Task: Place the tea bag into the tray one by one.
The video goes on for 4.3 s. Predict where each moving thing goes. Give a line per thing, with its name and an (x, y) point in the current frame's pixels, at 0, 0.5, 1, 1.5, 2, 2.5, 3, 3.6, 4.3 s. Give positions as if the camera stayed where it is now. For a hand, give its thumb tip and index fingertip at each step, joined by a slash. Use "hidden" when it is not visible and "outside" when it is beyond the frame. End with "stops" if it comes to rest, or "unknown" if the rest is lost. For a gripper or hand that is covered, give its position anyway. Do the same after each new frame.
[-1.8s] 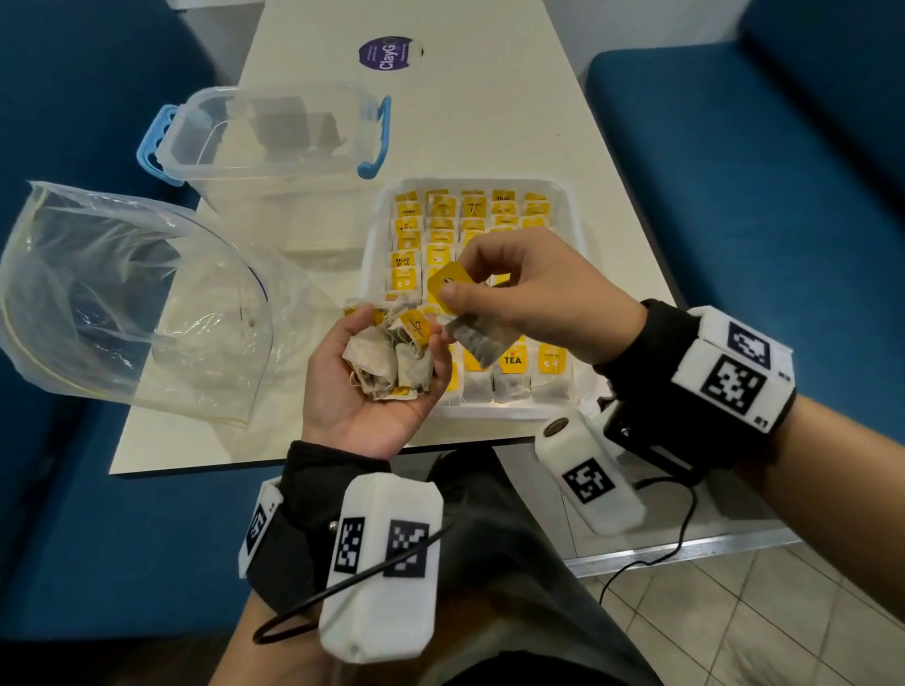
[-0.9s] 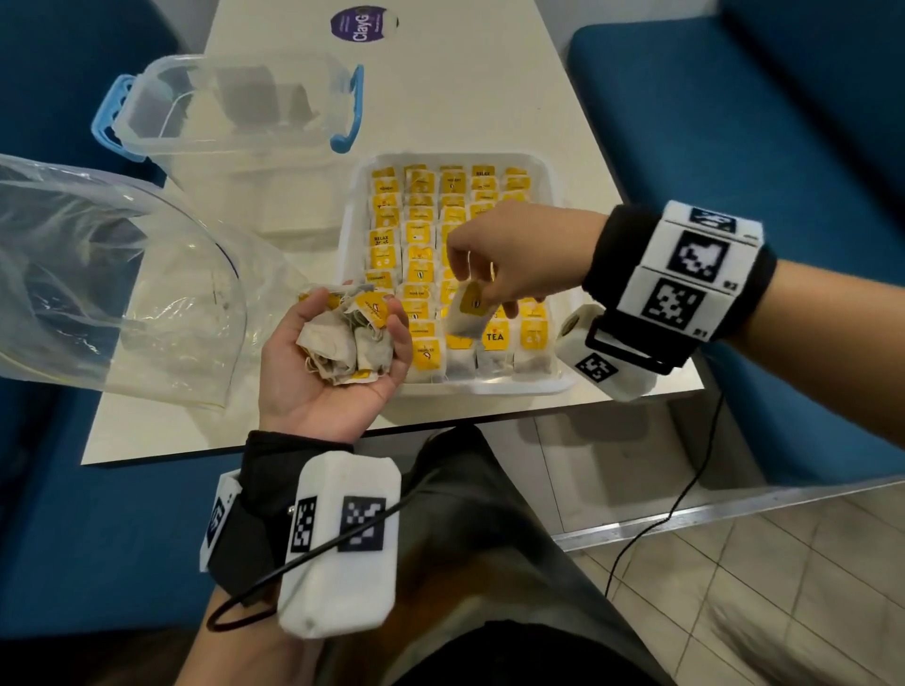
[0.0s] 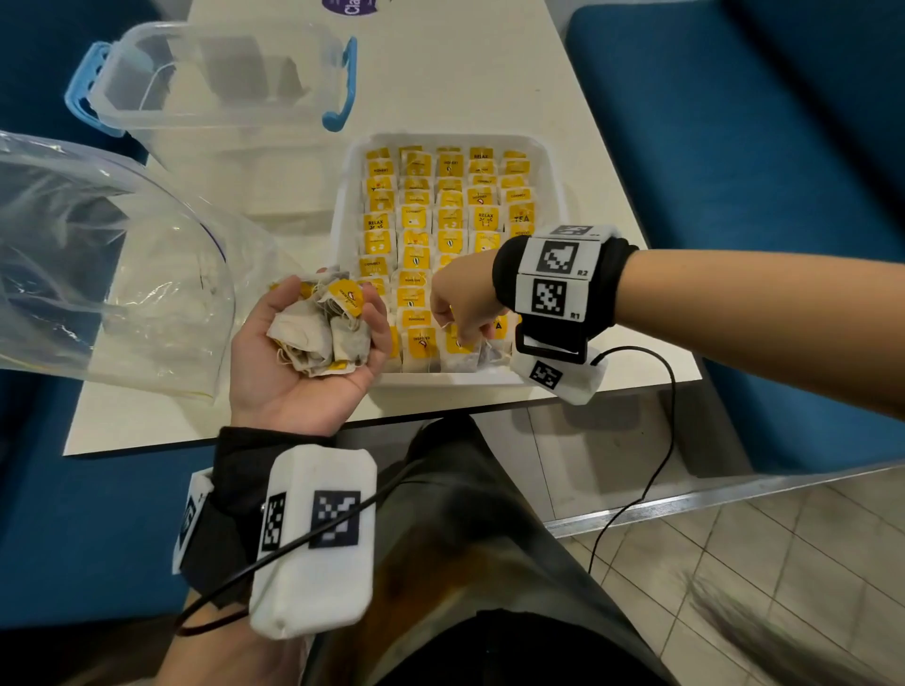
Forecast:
bunch of tea bags: (322, 325) (335, 324) (356, 319) (367, 318) (372, 319) (369, 318) (355, 319) (344, 328) (340, 327)
tea bag with yellow tag: (344, 298) (358, 295) (380, 281) (418, 264) (417, 257) (425, 250) (442, 163) (495, 312) (495, 342)
left hand: (308, 270)/(347, 269) (322, 266)/(372, 264) (352, 267)/(391, 252) (364, 265)/(409, 244) (366, 261)/(411, 248) (364, 261)/(414, 242) (356, 271)/(406, 264) (344, 281)/(385, 265) (338, 276)/(380, 266)
right hand: (458, 334)/(445, 330) (421, 284)/(433, 282) (366, 294)/(387, 272) (406, 264)/(412, 241) (398, 275)/(434, 242) (438, 213)/(428, 219) (479, 137)/(478, 121) (495, 298)/(488, 299) (494, 324)/(493, 322)

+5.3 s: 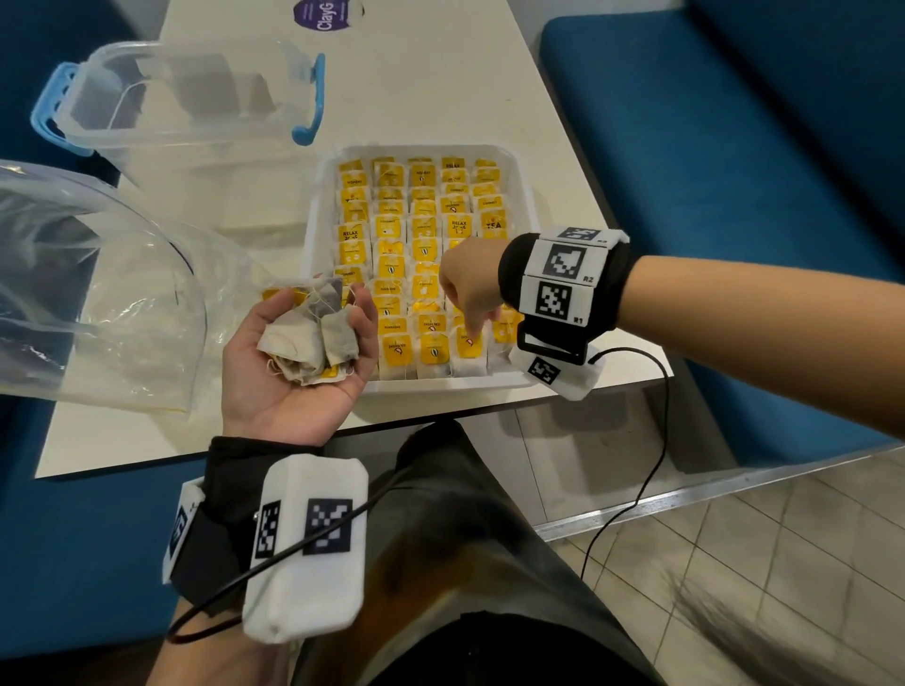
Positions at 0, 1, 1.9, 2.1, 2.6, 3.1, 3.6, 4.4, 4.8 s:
bunch of tea bags: (310, 335) (354, 313) (355, 331) (344, 335) (345, 336) (343, 335) (346, 334) (340, 323) (315, 330)
tea bag with yellow tag: (290, 341) (352, 320) (428, 254) (494, 298) (506, 342) (504, 345) (506, 350) (496, 351) (489, 353)
left hand: (302, 284)/(347, 275) (354, 261)/(382, 262) (343, 279)/(376, 282) (333, 283)/(373, 280) (337, 287)/(370, 277) (333, 287)/(370, 275) (334, 286)/(373, 277) (320, 271)/(354, 257) (306, 281)/(339, 267)
right hand: (461, 331)/(467, 314) (318, 334)/(353, 298) (445, 231)/(457, 222) (488, 291)/(505, 268) (514, 327)/(509, 315) (492, 339)/(484, 324) (489, 331)/(483, 322) (363, 363)/(345, 308) (343, 356)/(326, 308)

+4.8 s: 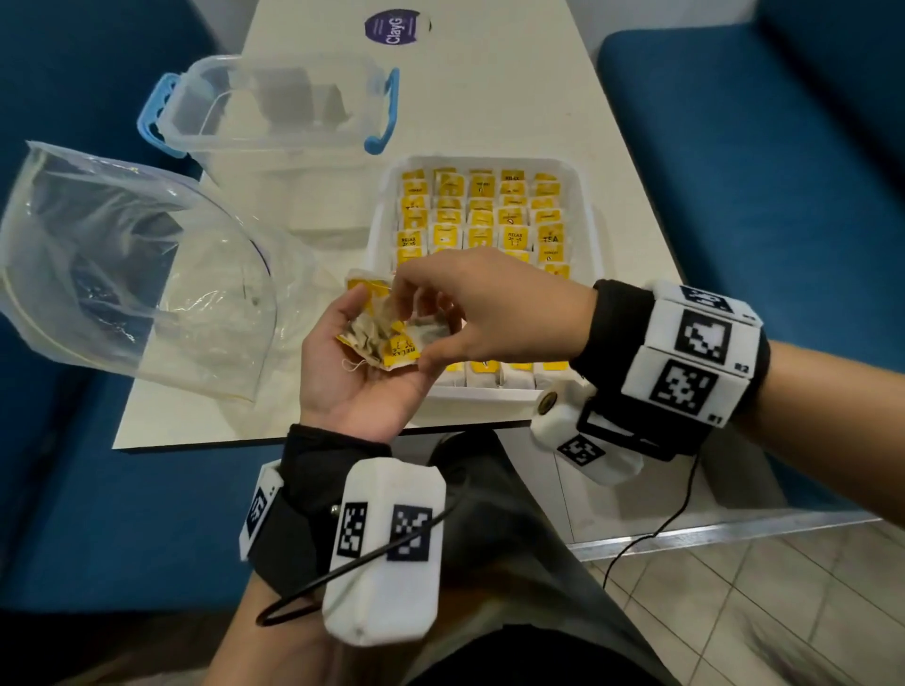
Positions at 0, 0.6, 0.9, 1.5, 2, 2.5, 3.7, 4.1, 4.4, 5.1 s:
bunch of tea bags: (382, 332) (363, 330) (360, 332) (302, 332) (298, 337) (299, 341) (297, 339) (357, 328) (404, 339) (376, 365)
tea bag with red-logo yellow tag: (427, 332) (405, 315) (423, 312) (429, 310) (406, 361) (408, 364) (414, 360) stops
tea bag with yellow tag: hidden hidden hidden hidden hidden hidden (272, 310) (336, 289) (397, 289) (433, 281)
tea bag with yellow tag: hidden (382, 351) (377, 351) (323, 353) (317, 359) (319, 362) (315, 362) (373, 354) (416, 364) (386, 383)
left hand: (377, 285)/(408, 274) (358, 283)/(383, 272) (348, 286)/(376, 275) (292, 289)/(320, 287) (284, 294)/(320, 281) (283, 298)/(316, 287) (277, 295)/(314, 288) (338, 278)/(385, 273) (401, 287)/(437, 272) (380, 324)/(420, 293)
right hand: (407, 360)/(393, 312) (400, 323)/(392, 300) (426, 326)/(394, 286) (413, 295)/(421, 290) (409, 355)/(404, 347) (411, 356)/(408, 352) (398, 306)/(408, 305) (372, 243)/(375, 237) (388, 267)/(387, 258) (442, 257)/(444, 248)

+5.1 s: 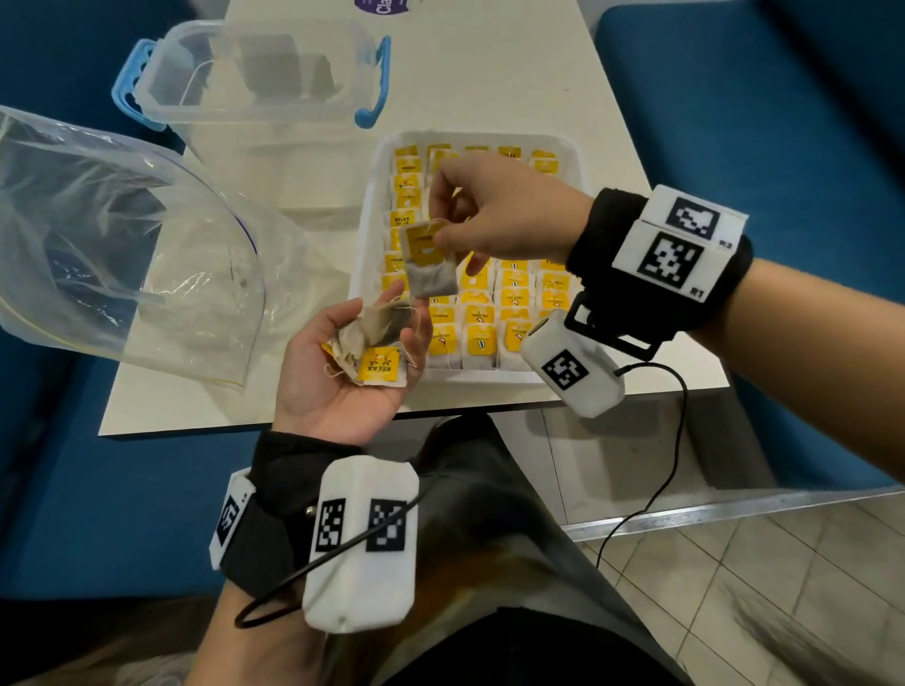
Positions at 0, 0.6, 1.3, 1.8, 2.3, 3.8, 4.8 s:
bunch of tea bags: (369, 347) (322, 353) (327, 344) (326, 344) (365, 311) (413, 299) (344, 322)
tea bag with yellow tag: (428, 257) (442, 311) (444, 349) (446, 346) stops
tea bag with yellow tag: (380, 365) (335, 369) (339, 363) (339, 363) (379, 331) (457, 276) (489, 339)
left hand: (373, 304)/(414, 272) (317, 312)/(358, 277) (319, 302)/(363, 269) (319, 302)/(360, 267) (355, 263)/(397, 239) (426, 264)/(456, 245) (344, 282)/(390, 283)
right hand: (437, 234)/(440, 224) (448, 291)/(452, 281) (449, 338)/(450, 334) (439, 330)/(444, 320) (409, 199)/(410, 201) (471, 237)/(452, 241) (491, 330)/(488, 321)

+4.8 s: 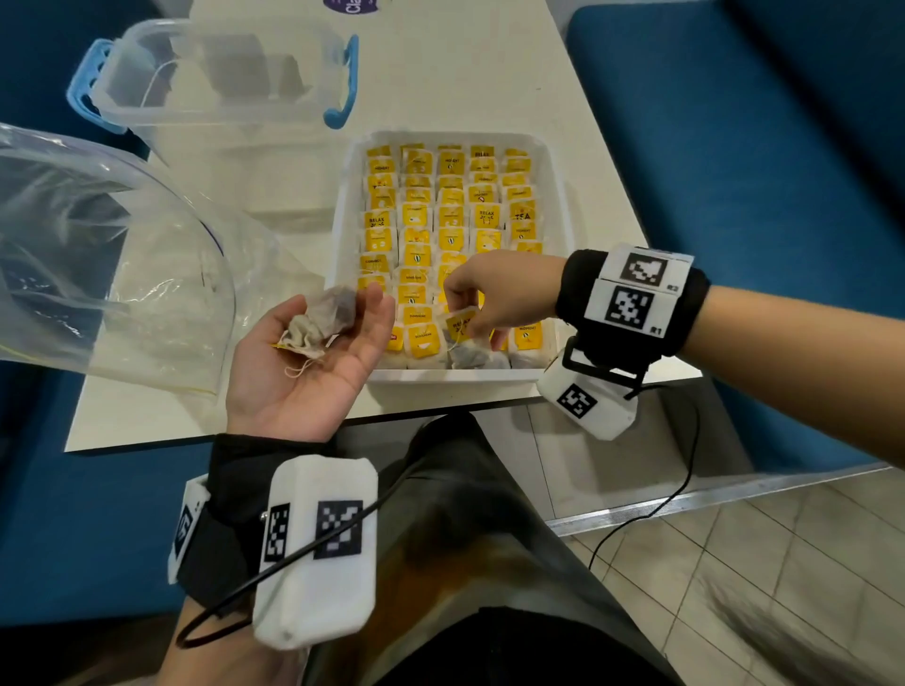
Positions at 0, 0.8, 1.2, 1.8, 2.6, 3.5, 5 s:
bunch of tea bags: (317, 325) (320, 323) (341, 311) (428, 306) hidden hidden hidden
tea bag with yellow tag: (301, 338) (303, 335) (322, 325) (416, 307) (479, 226) (516, 267) (503, 351)
tea bag with yellow tag: (334, 308) (337, 306) (362, 296) (447, 299) (413, 314) (392, 320) (429, 314)
left hand: (316, 285)/(362, 285) (317, 286)/(354, 281) (340, 275)/(369, 267) (419, 269)/(451, 262) (406, 288)/(427, 275) (390, 292)/(405, 275) (418, 286)/(446, 271)
right hand: (468, 329)/(464, 320) (469, 362)/(463, 337) (410, 265)/(421, 243) (401, 320)/(410, 299) (483, 208)/(468, 198) (507, 247)/(482, 241) (504, 343)/(501, 334)

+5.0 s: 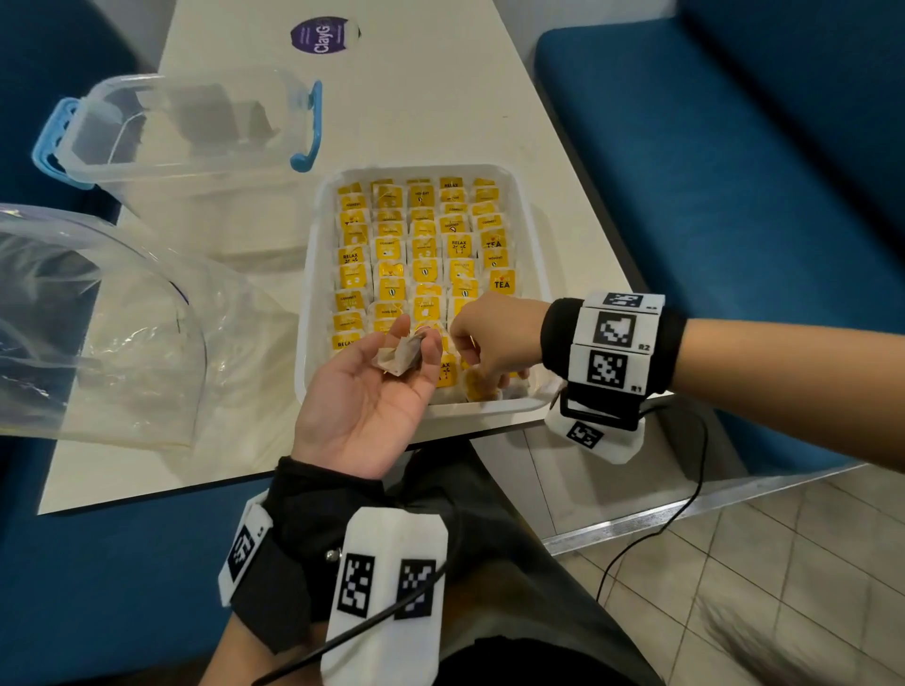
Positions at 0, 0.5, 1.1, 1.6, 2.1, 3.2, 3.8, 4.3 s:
tea bag with yellow tag: (400, 354) (415, 337) (452, 324) (484, 348) (490, 351) (521, 326) (515, 343) (519, 346)
left hand: (388, 326)/(414, 310) (388, 316)/(427, 302) (433, 315)/(454, 288) (479, 351)/(490, 318) (482, 361)/(488, 328) (509, 300)/(504, 308) (494, 325)/(501, 329) (519, 324)/(513, 330)
right hand: (482, 373)/(477, 365) (401, 332)/(400, 304) (458, 314)/(461, 314) (478, 323)/(479, 317) (494, 324)/(491, 322) (520, 300)/(510, 302) (515, 325)/(509, 319) (517, 330)/(519, 330)

